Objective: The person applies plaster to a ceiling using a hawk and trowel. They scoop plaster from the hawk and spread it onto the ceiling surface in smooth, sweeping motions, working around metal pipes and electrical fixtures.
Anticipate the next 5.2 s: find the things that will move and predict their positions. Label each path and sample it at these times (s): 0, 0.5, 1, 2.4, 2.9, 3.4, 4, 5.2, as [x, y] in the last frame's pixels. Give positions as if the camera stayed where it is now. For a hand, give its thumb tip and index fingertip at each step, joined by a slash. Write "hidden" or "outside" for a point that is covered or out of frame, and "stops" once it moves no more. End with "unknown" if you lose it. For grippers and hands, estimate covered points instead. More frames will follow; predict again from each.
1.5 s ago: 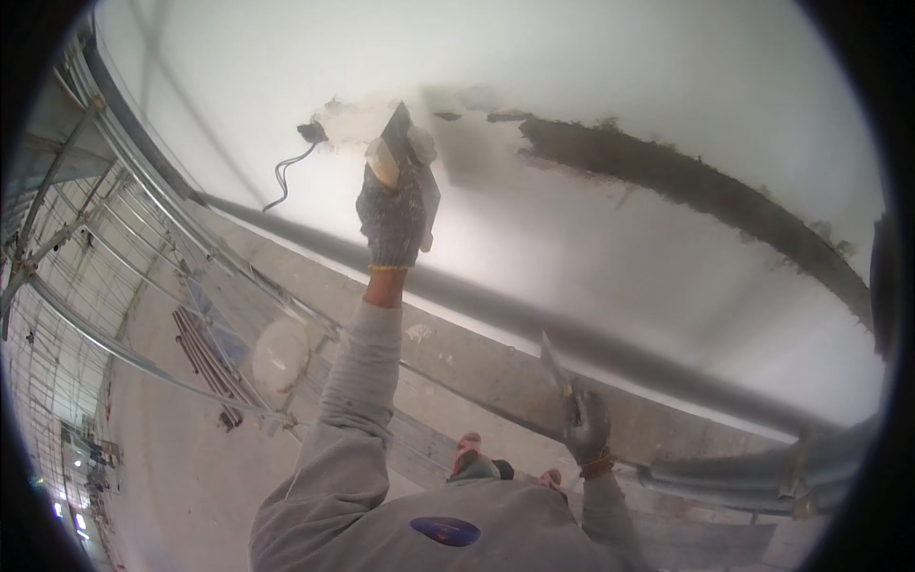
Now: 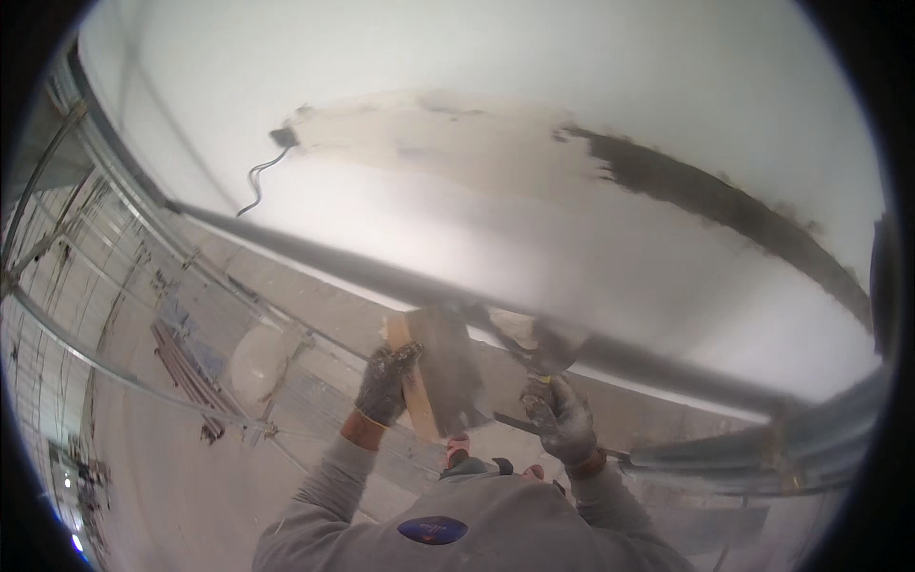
wide plastering blade with wooden grip: [436, 369] [421, 380] [354, 309] [492, 160] [506, 319] [442, 396] [289, 156] [587, 236]
small metal putty knife: [536, 352] [457, 362] [503, 326] [607, 382] [603, 387] [494, 370] [483, 353] [601, 387]
left hand: [415, 350]/[422, 344] [395, 356]/[404, 353] [352, 337]/[336, 316] [517, 173]/[498, 165] [501, 360]/[474, 351] [412, 369]/[422, 366] [281, 151]/[277, 152] [587, 289]/[585, 257]
right hand: [529, 404]/[529, 379] [480, 390]/[469, 366] [523, 381]/[500, 366] [614, 434]/[604, 436] [607, 452]/[594, 438] [513, 400]/[516, 371] [506, 381]/[505, 360] [592, 437]/[588, 418]

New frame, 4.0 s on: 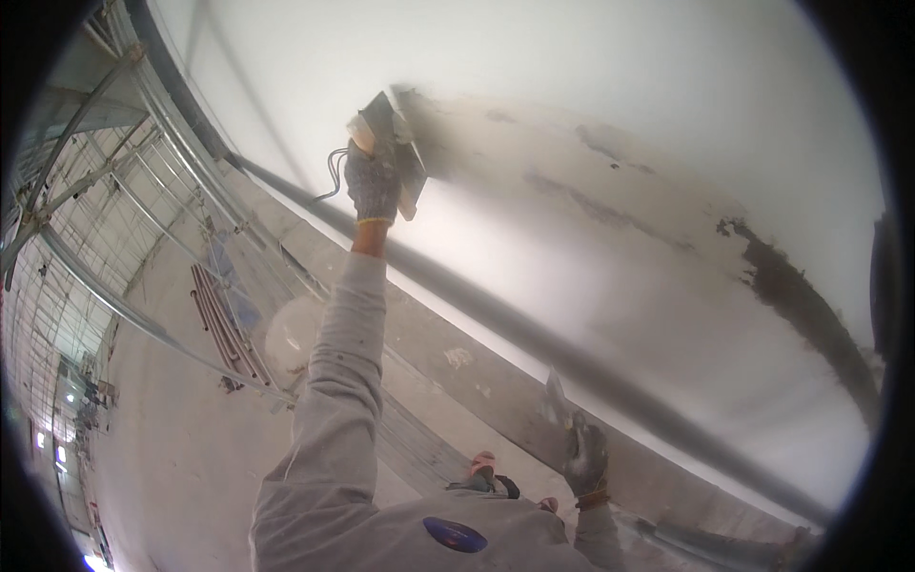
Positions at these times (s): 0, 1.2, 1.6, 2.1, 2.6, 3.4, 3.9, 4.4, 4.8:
wide plastering blade with wooden grip: [392, 146] [718, 343] [612, 437] [462, 398] [384, 140] [707, 229] [542, 415] [460, 406] [377, 151]
small metal putty knife: [558, 403] [658, 462] [640, 442] [528, 399] [551, 412] [609, 472] [609, 411] [526, 406] [542, 411]
left hand: [384, 139]/[377, 138] [699, 394]/[709, 363] [599, 457]/[622, 432] [423, 373]/[437, 370] [395, 148]/[378, 143] [706, 266]/[702, 226] [551, 414]/[558, 390] [430, 384]/[441, 379] [379, 157]/[368, 157]
right hand: [573, 436]/[578, 416] [636, 508]/[637, 488] [649, 497]/[634, 485] [561, 425]/[558, 405] [563, 443]/[569, 424] [607, 481]/[617, 462] [622, 476]/[607, 464] [549, 429]/[552, 404] [558, 441]/[562, 421]

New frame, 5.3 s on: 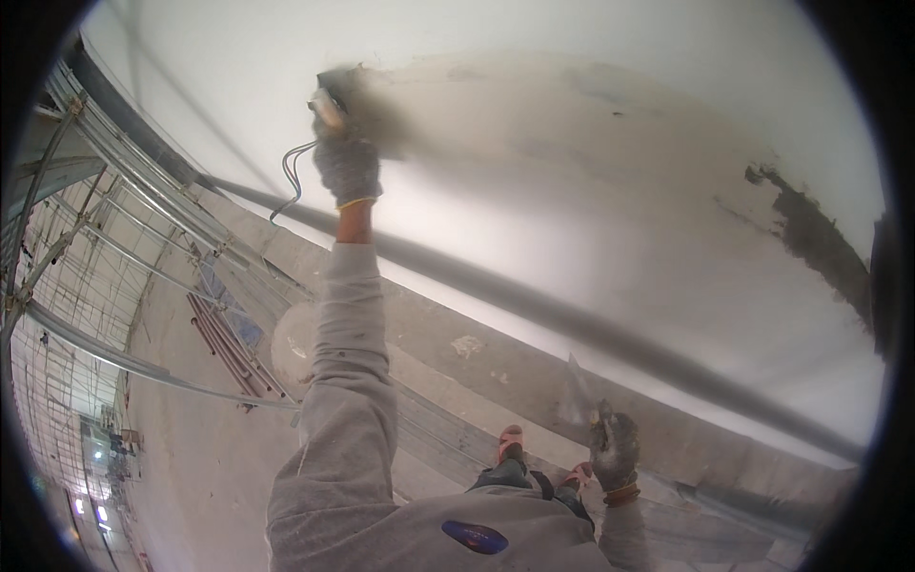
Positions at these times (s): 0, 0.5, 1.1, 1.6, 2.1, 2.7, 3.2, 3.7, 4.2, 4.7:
wide plastering blade with wooden grip: [336, 106] [328, 118] [751, 188] [654, 364] [495, 409] [313, 109] [344, 91] [309, 115] [401, 85] [797, 253]
small metal putty knife: [579, 395] [579, 399] [626, 442] [698, 425] [542, 401] [550, 356] [566, 359] [565, 364] [573, 392] [648, 436]
left hand: [356, 119]/[330, 112] [355, 130]/[330, 122] [763, 247]/[769, 204] [634, 416]/[640, 412] [453, 382]/[462, 376] [327, 119]/[313, 124] [366, 108]/[339, 105] [337, 126]/[319, 119] [439, 113]/[402, 91] [774, 301]/[774, 245]
right hand: [600, 425]/[604, 405] [599, 428]/[602, 410] [633, 462]/[643, 441] [674, 488]/[667, 468] [569, 418]/[567, 390] [566, 391]/[575, 367] [582, 395]/[591, 373] [581, 401]/[587, 378] [592, 426]/[598, 404] [639, 453]/[649, 433]

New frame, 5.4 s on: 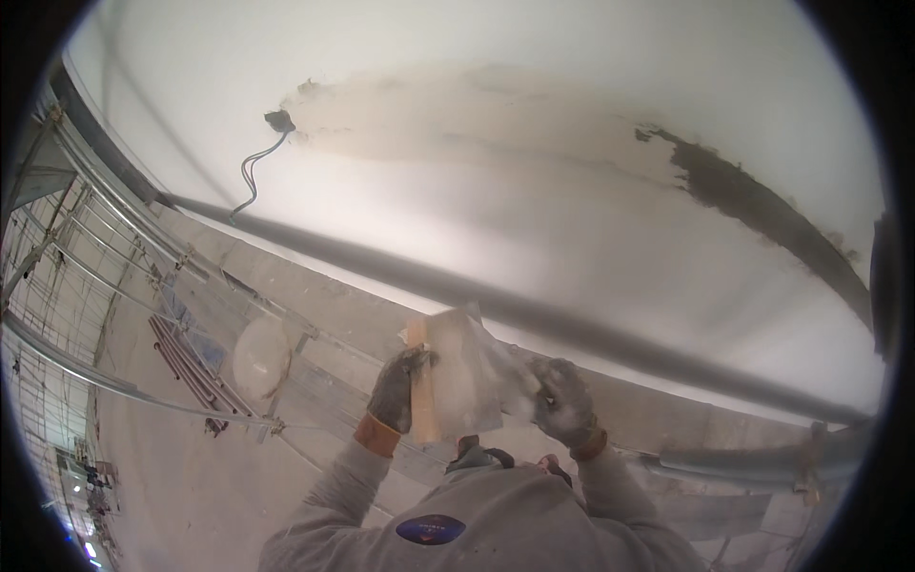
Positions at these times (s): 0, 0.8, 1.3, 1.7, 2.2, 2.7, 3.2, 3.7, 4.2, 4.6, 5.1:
wide plastering blade with wooden grip: [452, 376] [288, 137] [452, 131] [636, 295] [475, 382] [341, 311] [266, 104] [403, 99] [290, 105] [465, 102] [598, 325]
small metal putty knife: [506, 375] [534, 367] [570, 391] [624, 404] [543, 359] [463, 312] [481, 346] [506, 360] [538, 407] [557, 411] [615, 408]
left hand: [426, 351]/[433, 349] [305, 148]/[290, 150] [488, 159]/[442, 121] [629, 343]/[622, 300] [444, 395]/[444, 370] [316, 303]/[325, 297] [278, 114]/[264, 116] [408, 135]/[387, 99] [313, 120]/[284, 111] [497, 120]/[464, 73] [582, 366]/[589, 338]
right hand: [531, 395]/[532, 367] [551, 394]/[556, 375] [586, 422]/[593, 400] [621, 441]/[624, 429] [549, 415]/[541, 418] [481, 351]/[486, 325] [491, 381]/[501, 359] [515, 396]/[527, 375] [530, 418]/[543, 397] [565, 447]/[576, 425] [609, 450]/[604, 441]

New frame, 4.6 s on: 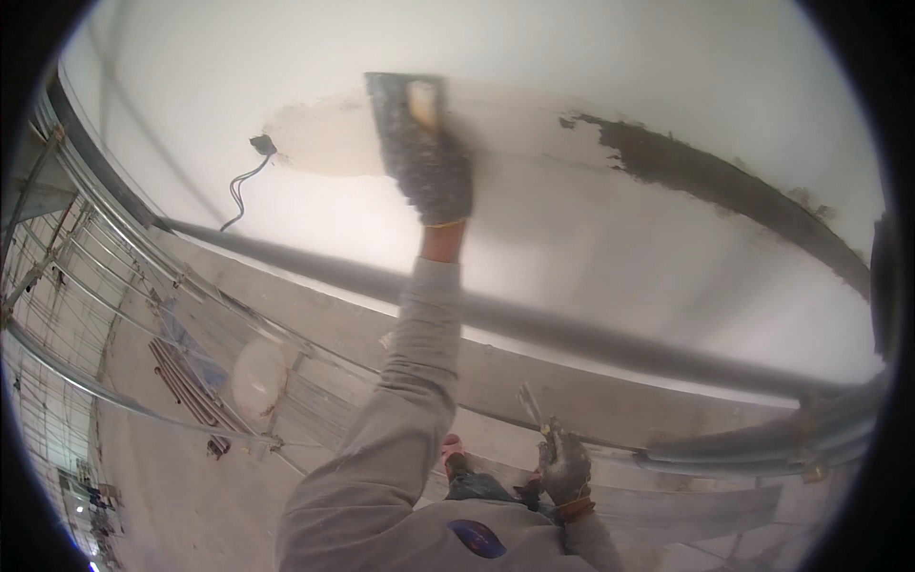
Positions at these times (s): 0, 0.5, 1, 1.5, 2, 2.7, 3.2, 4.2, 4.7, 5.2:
wide plastering blade with wooden grip: [406, 117] [543, 310] [259, 381] [245, 450] [220, 441] [268, 390] [281, 397] [275, 391] [265, 387] [203, 383]
small metal putty knife: [533, 409] [592, 402] [325, 359] [250, 418] [250, 397] [270, 378] [272, 376] [271, 378] [265, 378] [227, 367]
left hand: [438, 130]/[401, 91] [533, 352]/[535, 323] [285, 412]/[259, 390] [227, 452]/[233, 448] [208, 450]/[215, 446] [274, 385]/[269, 379] [288, 393]/[285, 387] [282, 389]/[277, 382] [267, 388]/[267, 386] [203, 387]/[204, 388]
right hand: [545, 444]/[554, 422] [590, 445]/[585, 437] [367, 394]/[350, 395] [270, 412]/[253, 402] [259, 396]/[261, 390] [262, 382]/[272, 381] [261, 379]/[273, 378] [261, 381]/[272, 380] [258, 380]/[265, 383] [229, 364]/[230, 370]

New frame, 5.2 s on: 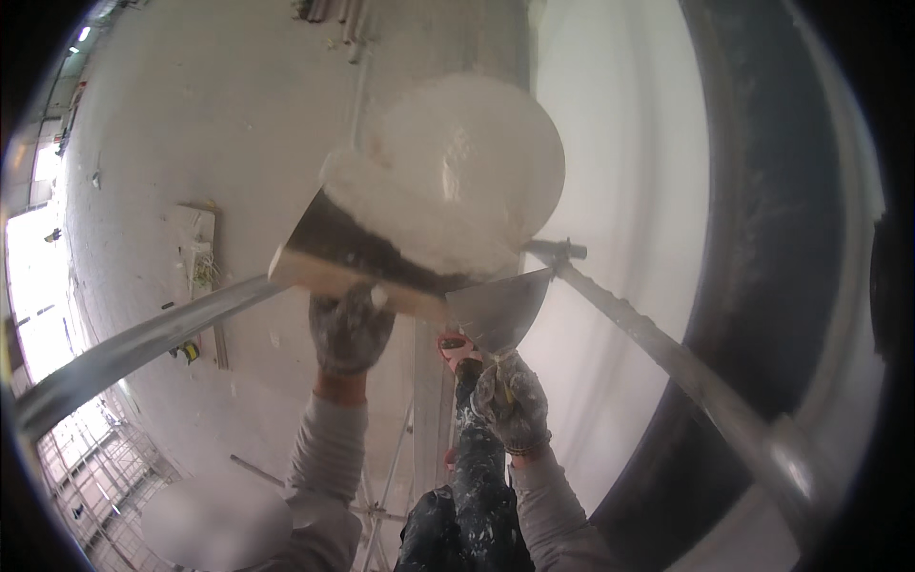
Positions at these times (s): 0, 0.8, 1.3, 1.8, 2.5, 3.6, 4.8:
wide plastering blade with wooden grip: [383, 246] outside outside outside outside outside outside
small metal putty knife: [499, 315] outside outside hidden hidden hidden outside
left hand: [369, 283]/[368, 267] outside outside outside outside outside outside
right hand: [521, 381]/[498, 364] outside outside unknown

